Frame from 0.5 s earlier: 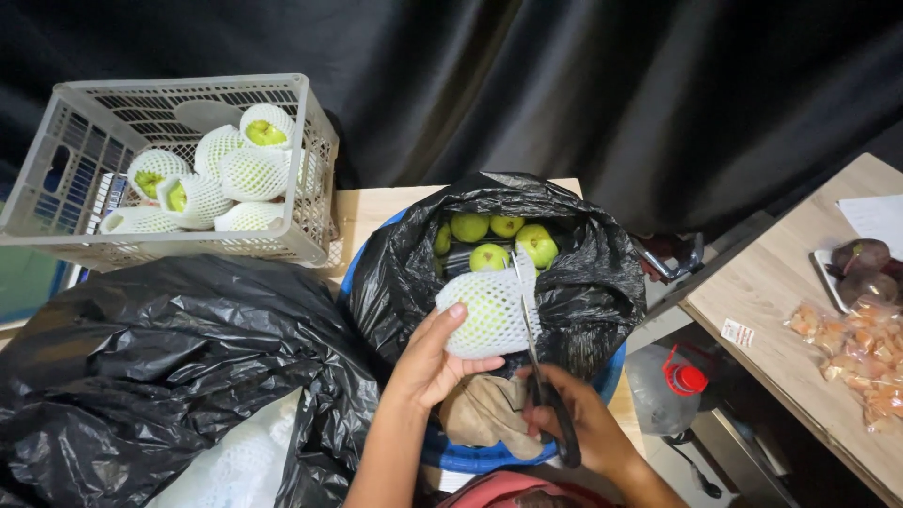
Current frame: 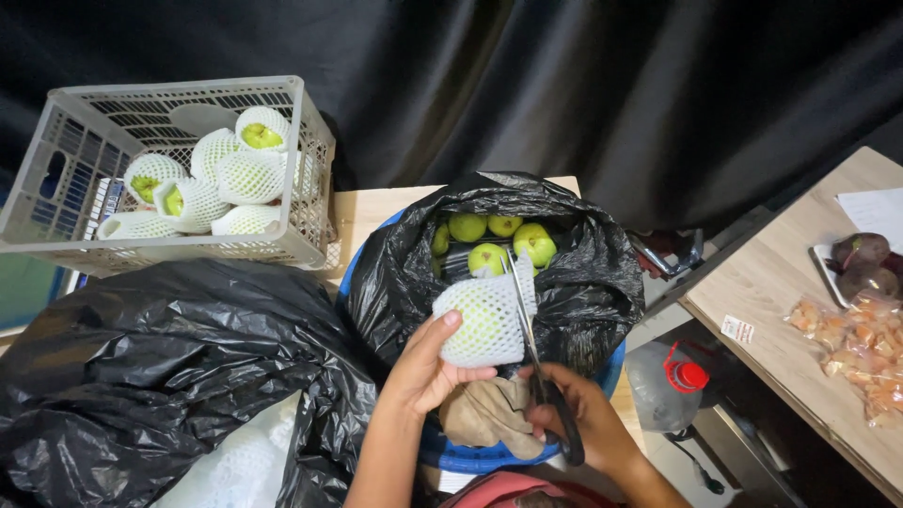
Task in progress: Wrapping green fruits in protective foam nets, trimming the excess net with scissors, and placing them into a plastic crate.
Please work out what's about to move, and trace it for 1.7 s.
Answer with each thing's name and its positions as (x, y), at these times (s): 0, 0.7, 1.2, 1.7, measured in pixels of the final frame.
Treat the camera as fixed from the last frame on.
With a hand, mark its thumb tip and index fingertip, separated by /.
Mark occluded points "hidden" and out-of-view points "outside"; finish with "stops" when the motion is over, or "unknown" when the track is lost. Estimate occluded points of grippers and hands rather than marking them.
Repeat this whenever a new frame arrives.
green fruit in white foam net: (480, 322) (480, 332) (465, 323) (374, 229)
black-handled scissors: (538, 373) (544, 369) (550, 370) (525, 389)
left hand: (457, 318)/(479, 307) (458, 327)/(481, 316) (426, 307)/(476, 300) (324, 237)/(382, 216)
right hand: (527, 411)/(518, 377) (533, 411)/(524, 375) (540, 409)/(535, 379) (556, 423)/(552, 395)

